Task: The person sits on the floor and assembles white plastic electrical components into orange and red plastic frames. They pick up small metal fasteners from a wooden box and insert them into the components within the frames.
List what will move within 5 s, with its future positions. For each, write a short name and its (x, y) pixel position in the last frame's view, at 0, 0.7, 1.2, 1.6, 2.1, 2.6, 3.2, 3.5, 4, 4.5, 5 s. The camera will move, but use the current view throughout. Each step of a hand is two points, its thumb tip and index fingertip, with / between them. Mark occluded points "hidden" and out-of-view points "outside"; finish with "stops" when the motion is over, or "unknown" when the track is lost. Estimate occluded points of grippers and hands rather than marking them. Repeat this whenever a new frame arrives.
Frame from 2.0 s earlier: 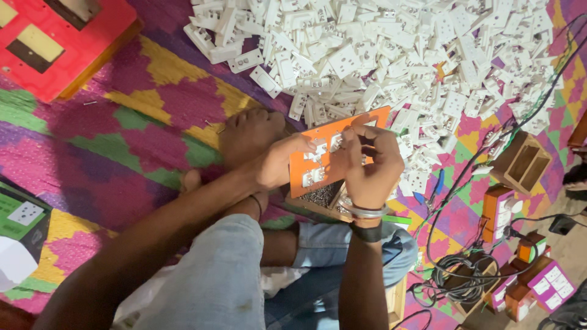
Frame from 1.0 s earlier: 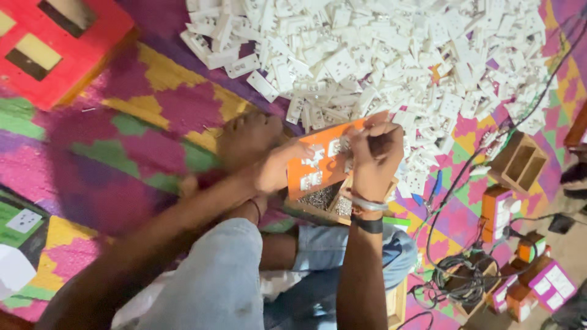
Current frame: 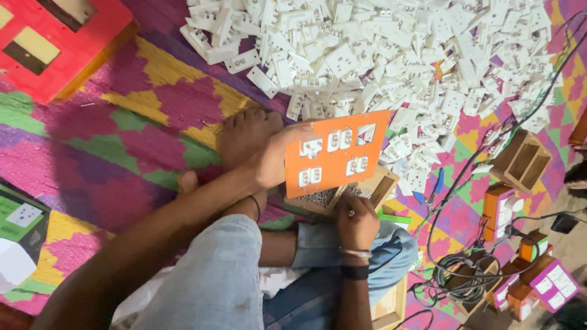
left hand: (304, 132)/(327, 128) (299, 131)/(313, 128) (302, 133)/(314, 130) (302, 135)/(317, 134) (302, 131)/(315, 129) (304, 124)/(316, 127) (308, 132)/(322, 136) (294, 135)/(288, 135) (307, 133)/(277, 138) (294, 140)/(272, 141) (300, 129)/(315, 124)
right hand: (345, 200)/(345, 196) (343, 203)/(344, 200) (387, 151)/(386, 149) (390, 143)/(392, 143) (395, 143)/(399, 144) (387, 161)/(392, 159) (338, 158)/(352, 162) (337, 157)/(340, 158) (330, 161)/(333, 154) (334, 154)/(326, 165) (311, 173)/(316, 166)

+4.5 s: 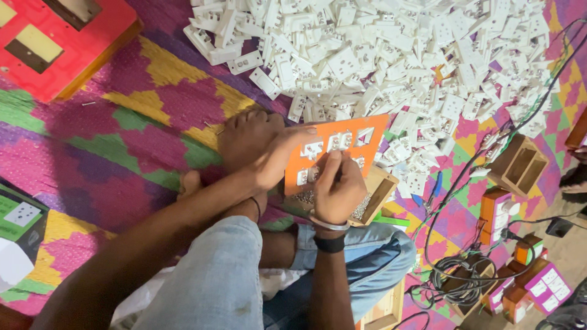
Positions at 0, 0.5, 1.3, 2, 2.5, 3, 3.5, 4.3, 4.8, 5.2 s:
left hand: (296, 140)/(274, 141) (303, 129)/(317, 125) (304, 131)/(319, 131) (303, 129)/(318, 130) (299, 125)/(316, 128) (299, 128)/(315, 126) (297, 126)/(312, 126) (307, 131)/(325, 131) (309, 134)/(325, 136) (310, 135)/(324, 137)
right hand: (337, 154)/(328, 166) (313, 173)/(318, 166) (314, 170)/(338, 159) (309, 172)/(324, 166) (300, 169)/(316, 156) (304, 173)/(330, 155) (322, 184)/(325, 176) (345, 206)/(353, 206) (347, 142)/(348, 133) (336, 135)/(339, 126)

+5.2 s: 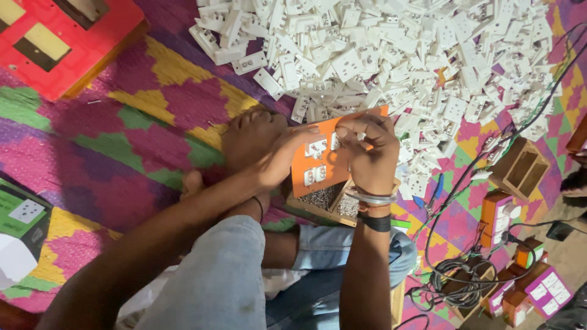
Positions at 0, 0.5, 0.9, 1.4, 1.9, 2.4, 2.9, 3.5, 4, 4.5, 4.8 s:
orange switchboard plate: (338, 151) (339, 152) (338, 153) (372, 161) (358, 134) (340, 137) (340, 129) (342, 134) (348, 134) (344, 127) (343, 126)
white socket module: (454, 109) (454, 109) (454, 109) (454, 109) (454, 109) (459, 110) (398, 156) (358, 167) (366, 164) (370, 158) (368, 157)
left hand: (315, 133)/(328, 135) (306, 138)/(289, 135) (311, 135)/(295, 134) (337, 190)/(372, 159) (303, 162)/(310, 125) (311, 124)/(324, 113) (318, 129)/(320, 108) (306, 129)/(291, 134) (306, 137)/(302, 126) (302, 148)/(306, 107) (301, 145)/(305, 105)
right hand: (340, 133)/(344, 124) (356, 124)/(365, 126) (353, 127)/(366, 131) (448, 142)/(433, 130) (394, 182)/(395, 163) (460, 114)/(478, 106) (398, 171)/(401, 164) (360, 176)/(364, 172) (362, 175)/(367, 168) (379, 187)/(379, 187) (316, 194)/(324, 190)

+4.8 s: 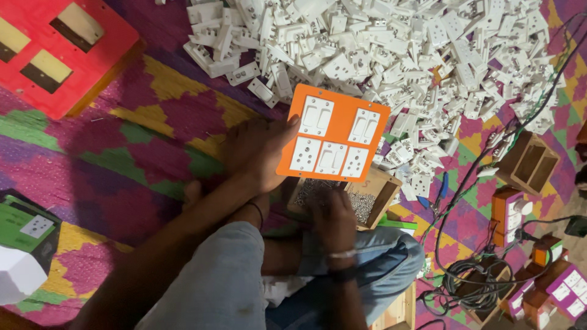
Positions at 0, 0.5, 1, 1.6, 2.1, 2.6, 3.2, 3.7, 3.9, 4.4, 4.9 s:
orange switchboard plate: (333, 134) (334, 135) (334, 136) (336, 138) (331, 133) (330, 131) (329, 134) (332, 137) (334, 137) (366, 154) (364, 170)
white socket module: (354, 162) (354, 163) (354, 165) (356, 167) (353, 159) (350, 158) (349, 162) (349, 165) (350, 165) (393, 180) (393, 189)
left hand: (294, 155)/(295, 116) (296, 147)/(296, 121) (296, 145)/(297, 123) (298, 138)/(293, 132) (297, 145)/(293, 124) (295, 137)/(293, 127) (294, 144)/(291, 125) (300, 137)/(292, 139) (290, 146)/(292, 133) (330, 177)/(318, 126) (332, 218)/(390, 207)
right hand: (314, 202)/(322, 197) (347, 200)/(345, 197) (359, 192)/(358, 184) (352, 183)/(357, 180) (357, 190)/(352, 191) (308, 198)/(315, 188) (361, 190)/(361, 186) (365, 160)/(363, 157) (366, 154)/(383, 153) (427, 163)/(420, 170) (428, 164)/(421, 163)

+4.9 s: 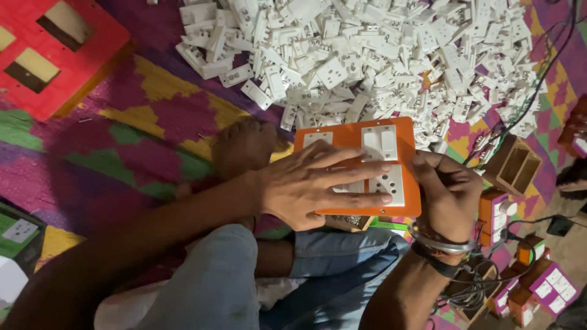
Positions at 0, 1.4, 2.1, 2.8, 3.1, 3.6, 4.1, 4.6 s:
orange switchboard plate: (358, 167) (315, 164) stops
white socket module: (386, 184) (338, 137) stops
left hand: (326, 216)/(384, 203) (274, 141)/(263, 137) stops
right hand: (421, 159)/(414, 158) (359, 174)/(358, 170) (347, 150)/(346, 149) (342, 155)/(343, 153) (335, 154)/(341, 158) (347, 156)/(347, 153) (346, 155)/(347, 153) (337, 153)/(344, 157)

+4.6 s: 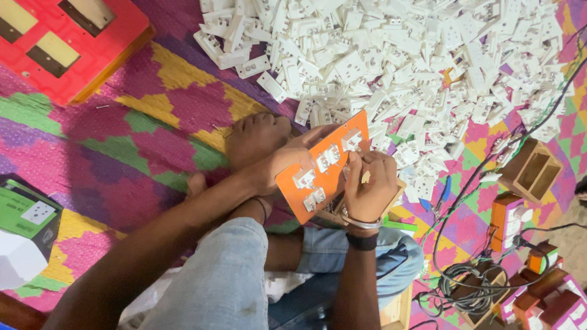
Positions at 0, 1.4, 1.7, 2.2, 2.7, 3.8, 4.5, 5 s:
white socket module: (352, 141) (349, 138) (347, 138) (348, 139) (351, 142) (348, 149) (344, 153) (354, 155)
left hand: (287, 137)/(279, 133) (288, 140)/(276, 133) (294, 143)/(278, 132) (283, 134)/(275, 132) (282, 136)/(275, 133) (278, 132)/(274, 132) (312, 174)/(345, 136) (315, 176)/(344, 142)
right hand: (353, 154)/(360, 159) (339, 172)/(336, 169) (337, 170)/(337, 168) (370, 196)/(371, 194) (352, 210)/(357, 207) (358, 141)/(359, 138) (359, 139)/(368, 140) (371, 138)/(384, 142)

